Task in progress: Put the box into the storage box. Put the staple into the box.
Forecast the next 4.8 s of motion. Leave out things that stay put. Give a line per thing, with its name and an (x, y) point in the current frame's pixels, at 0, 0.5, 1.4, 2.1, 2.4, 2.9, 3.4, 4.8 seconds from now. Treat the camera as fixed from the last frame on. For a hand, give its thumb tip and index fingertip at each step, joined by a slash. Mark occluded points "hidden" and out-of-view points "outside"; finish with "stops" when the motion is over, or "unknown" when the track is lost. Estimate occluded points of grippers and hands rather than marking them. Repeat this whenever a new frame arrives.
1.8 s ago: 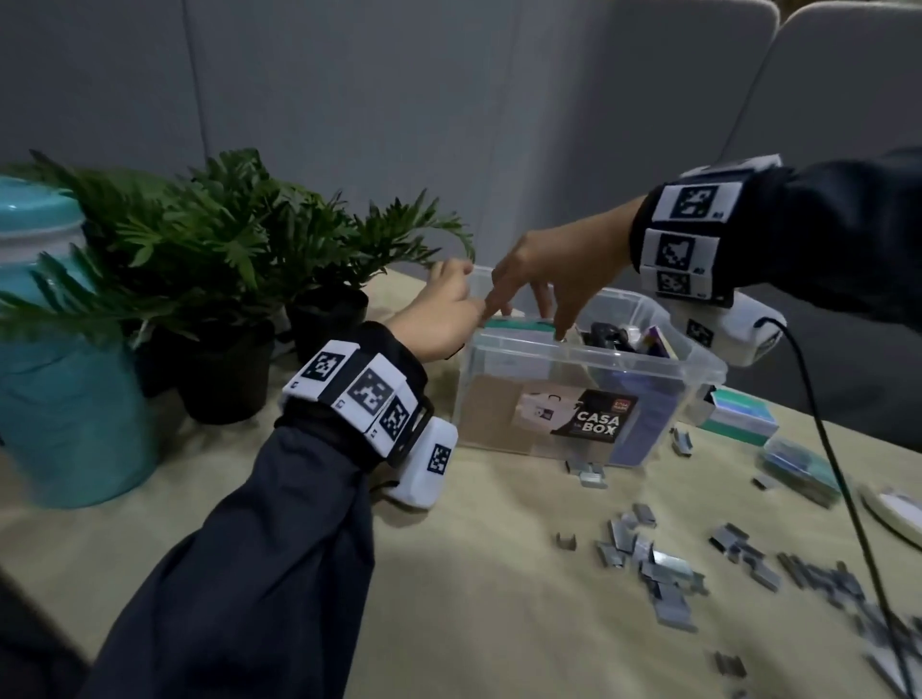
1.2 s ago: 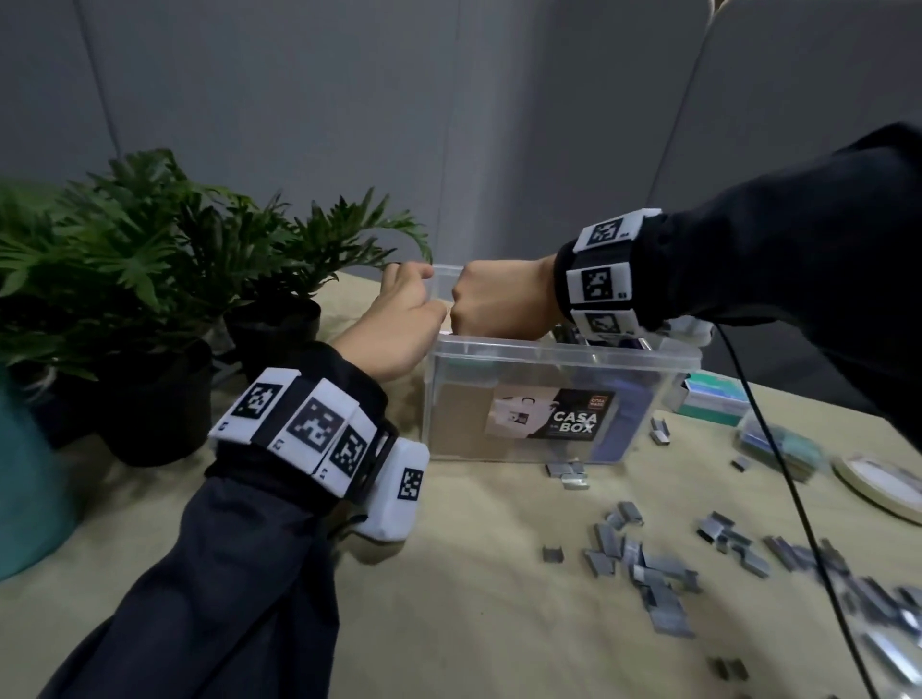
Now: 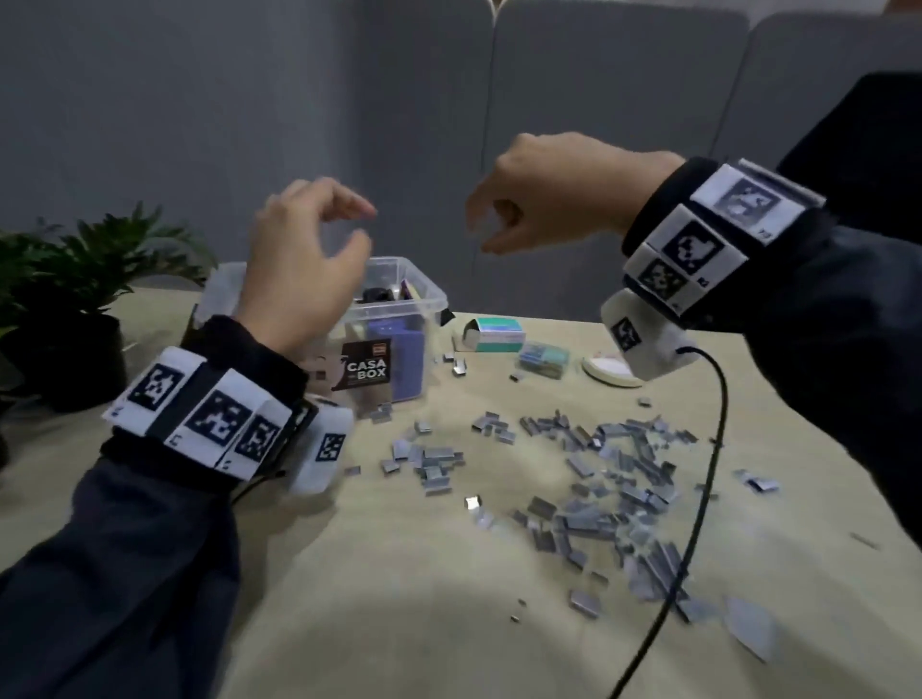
open teal and white staple box: (494, 334) (494, 334) (531, 326) (504, 384) (495, 437) (510, 438) (517, 449) (500, 431)
bunch of silver staple strips: (605, 497) (605, 497) (605, 497) (605, 497) (602, 487) (551, 388) (504, 384) (577, 474)
left hand: (346, 229)/(358, 214) (544, 325)/(542, 309) (516, 338)/(515, 329) (530, 377)/(507, 333) (525, 436)/(520, 392) (519, 445)/(506, 377) (521, 452)/(497, 363) (516, 410)/(482, 418)
right hand: (470, 234)/(456, 217) (685, 387)/(673, 364) (664, 447)/(622, 429) (605, 459)/(577, 430) (595, 469)/(600, 443) (545, 381)/(542, 383) (511, 392)/(515, 392) (581, 532)/(563, 488)

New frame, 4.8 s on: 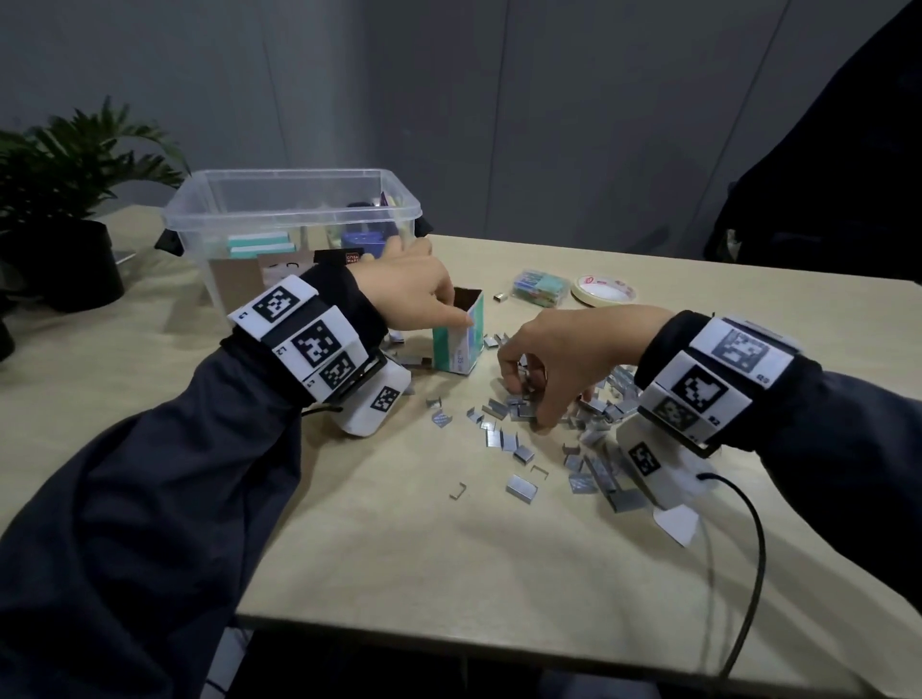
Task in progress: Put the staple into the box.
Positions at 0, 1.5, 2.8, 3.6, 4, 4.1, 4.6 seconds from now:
open teal and white staple box: (460, 336) (461, 349) (461, 349) (472, 349) (468, 340) (468, 345) (479, 350)
bunch of silver staple strips: (529, 378) (445, 312) (534, 399) (534, 399) (549, 374) (550, 372) (540, 250)
left hand: (477, 317)/(446, 326) (426, 306)/(433, 295) (408, 300)/(415, 291) (465, 310)/(471, 308) (492, 292)/(440, 301) (503, 296)/(449, 297) (512, 313)/(470, 334)
right hand: (531, 432)/(519, 393) (459, 321)/(440, 323) (483, 295)/(467, 295) (546, 385)/(523, 352) (550, 382)/(547, 362) (549, 383)/(549, 364) (539, 276)/(543, 254)

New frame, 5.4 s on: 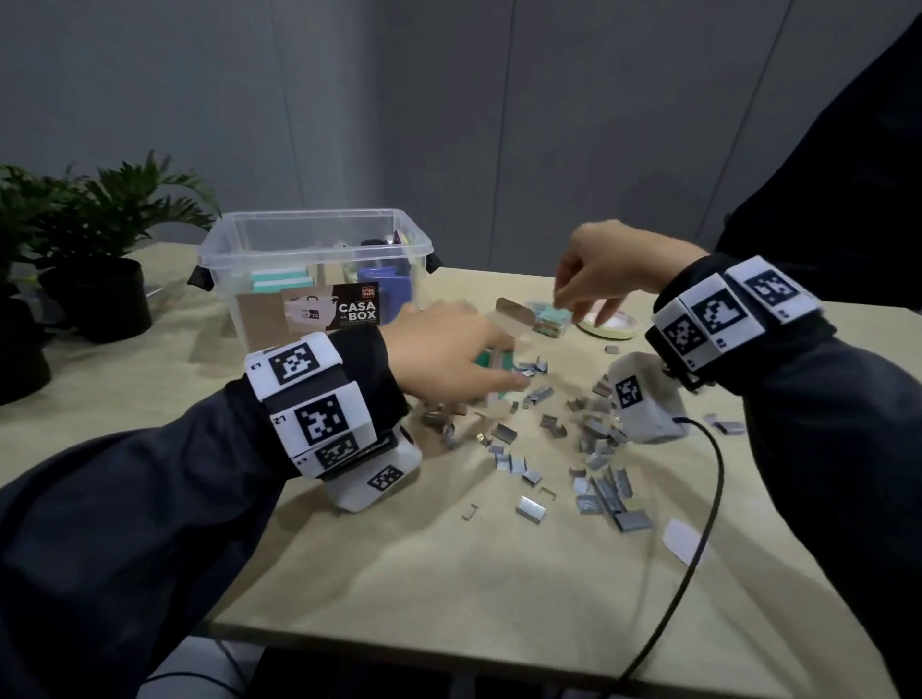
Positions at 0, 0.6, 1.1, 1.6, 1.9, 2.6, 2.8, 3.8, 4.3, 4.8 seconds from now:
open teal and white staple box: (497, 357) (516, 314) (516, 314) (516, 314) (516, 314) (516, 314) (516, 314) (516, 314) (516, 314) (487, 364)
bunch of silver staple strips: (562, 440) (605, 444) (600, 457) (606, 469) (593, 448) (580, 430) (583, 425) (565, 430) (561, 429) (553, 430)
left hand: (532, 380)/(514, 361) (548, 505)/(541, 444) (583, 447)/(581, 422) (586, 459)/(562, 405) (574, 471)/(563, 419) (572, 434)/(555, 417) (577, 434)/(561, 422) (553, 323)/(564, 317) (488, 327)/(500, 327) (472, 365)/(479, 355)
right hand: (553, 302)/(560, 303) (645, 456)/(626, 386) (593, 448)/(587, 424) (645, 535)/(614, 430) (600, 491)/(602, 419) (591, 461)/(582, 414) (585, 462)/(568, 408) (597, 435)/(592, 416) (605, 451)/(611, 420) (574, 448)/(570, 392)

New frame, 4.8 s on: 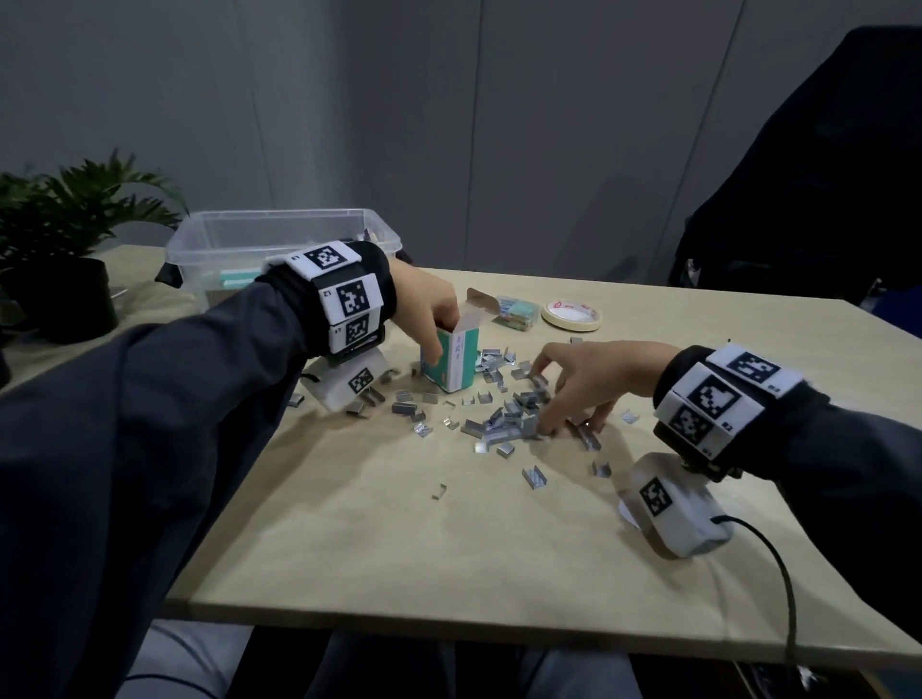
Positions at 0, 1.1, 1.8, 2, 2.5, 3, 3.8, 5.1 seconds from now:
bunch of silver staple strips: (519, 415) (494, 280) (478, 420) (482, 420) (470, 407) (467, 401) (471, 289) (452, 297)
left hand: (441, 356)/(448, 347) (379, 318)/(367, 318) (408, 436)/(383, 403) (457, 446)/(419, 404) (460, 424)/(457, 403) (457, 416)/(455, 399) (481, 306)/(474, 298) (432, 363)/(433, 318)
right hand: (538, 431)/(535, 380) (496, 304)/(492, 286) (532, 405)/(547, 362) (535, 477)/(522, 400) (486, 424)/(482, 397) (476, 419)/(470, 406) (486, 303)/(484, 302) (454, 316)/(468, 317)

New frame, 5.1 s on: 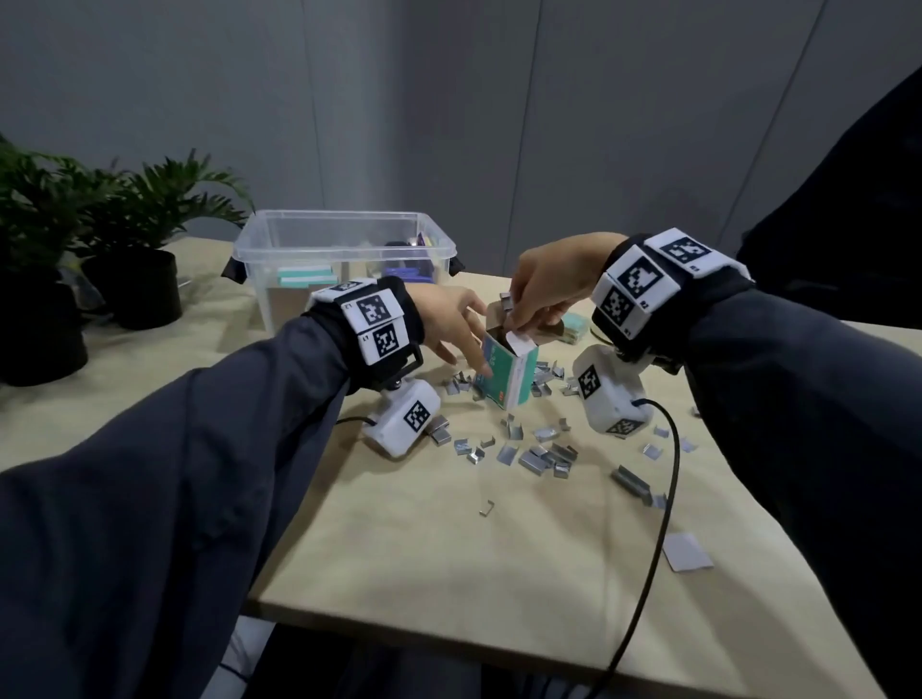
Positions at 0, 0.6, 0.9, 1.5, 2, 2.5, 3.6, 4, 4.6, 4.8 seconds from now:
open teal and white staple box: (509, 369) (526, 382) (526, 383) (531, 381) (546, 379) (534, 391) (526, 392) (509, 355) (438, 326) (438, 329)
bunch of silver staple strips: (507, 307) (537, 350) (543, 450) (543, 450) (543, 450) (543, 450) (543, 450) (547, 384) (524, 374) (522, 372)
left hand: (482, 373)/(483, 327) (506, 387)/(506, 368) (520, 379)/(498, 338) (520, 373)/(514, 361) (526, 371)/(511, 370) (513, 378)/(503, 372) (521, 409)/(511, 382) (503, 383)/(501, 361) (444, 354)/(448, 328) (440, 364)/(445, 330)
right hand: (507, 326)/(521, 327) (525, 339)/(539, 328) (541, 330)/(531, 334) (538, 371)/(535, 346) (550, 360)/(505, 344) (561, 386)/(512, 370) (554, 397)/(559, 386) (549, 398)/(544, 379) (537, 396)/(544, 382) (553, 392)/(552, 375)

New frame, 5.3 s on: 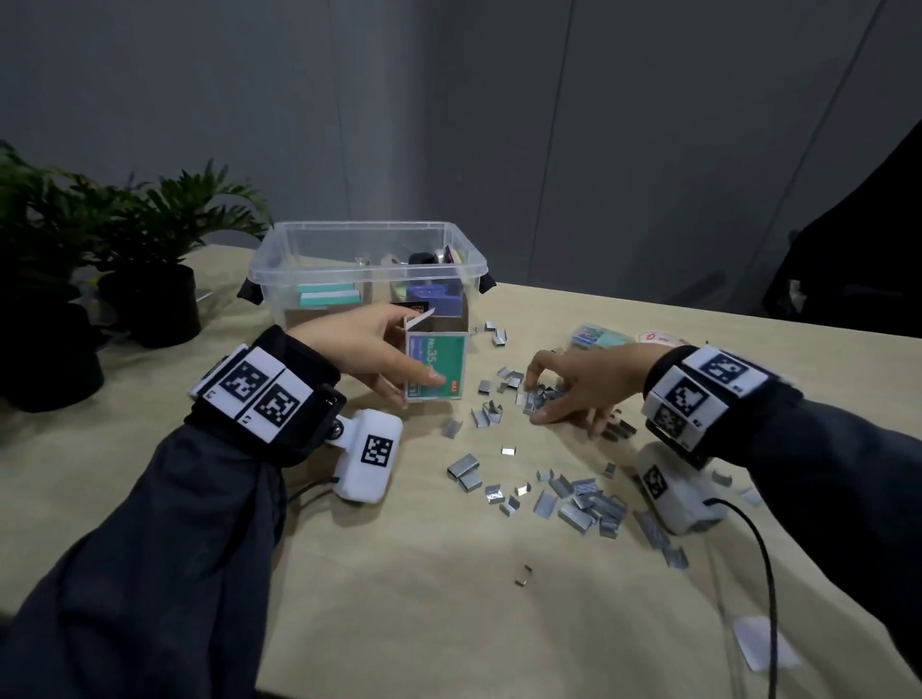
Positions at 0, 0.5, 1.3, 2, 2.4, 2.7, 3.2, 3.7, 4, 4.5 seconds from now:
open teal and white staple box: (435, 363) (417, 378) (425, 380) stops
bunch of silver staple strips: (540, 399) (525, 404) (426, 306) (555, 473) (498, 340) (491, 361) (520, 412) (492, 412) (498, 414) (409, 325)
left hand: (440, 385)/(446, 354) (436, 371)/(419, 368) (397, 335)/(399, 325) (396, 334)/(419, 336) (391, 339)/(439, 345) (399, 341)/(420, 352) (414, 360)/(407, 354) (414, 349)/(401, 345) (414, 348)/(422, 354) (390, 331)/(389, 319)
right hand: (531, 427)/(535, 391) (528, 415)/(532, 396) (418, 292)/(418, 306) (493, 298)/(499, 307) (507, 338)/(491, 325) (493, 353)/(493, 352) (539, 452)/(503, 374) (479, 427)/(488, 404) (506, 415)/(497, 413) (418, 319)/(407, 325)

